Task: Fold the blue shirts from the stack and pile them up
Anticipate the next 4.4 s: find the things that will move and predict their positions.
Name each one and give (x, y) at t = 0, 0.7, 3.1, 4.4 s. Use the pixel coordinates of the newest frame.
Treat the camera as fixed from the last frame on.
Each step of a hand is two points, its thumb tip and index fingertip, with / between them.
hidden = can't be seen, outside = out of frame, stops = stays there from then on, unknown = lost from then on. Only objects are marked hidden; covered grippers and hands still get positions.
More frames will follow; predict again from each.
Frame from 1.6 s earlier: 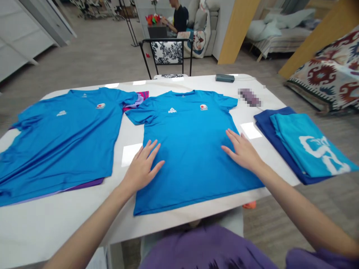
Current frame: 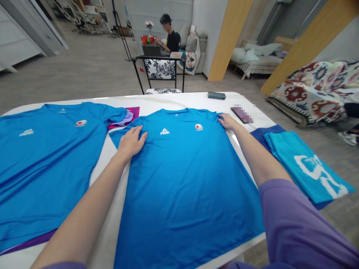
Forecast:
blue T-shirt with chest logos: (184, 176) (188, 176) (210, 166) (200, 165)
left hand: (145, 134)/(142, 127) (157, 175)/(152, 156) (185, 112)/(181, 111) (180, 147)/(175, 135)
right hand: (218, 119)/(218, 116) (213, 143)/(214, 132) (233, 261)/(223, 252) (188, 111)/(190, 110)

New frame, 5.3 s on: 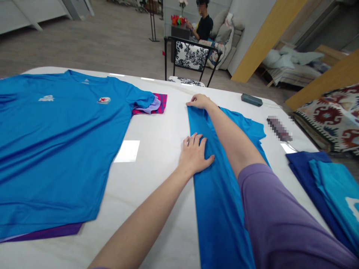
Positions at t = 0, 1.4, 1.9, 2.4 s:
blue T-shirt with chest logos: (225, 172) (238, 184) (244, 188) (238, 197)
left hand: (215, 156)/(208, 139) (259, 141)/(252, 136) (273, 133)/(266, 129) unknown
right hand: (189, 104)/(192, 103) (326, 249)/(326, 249) outside outside

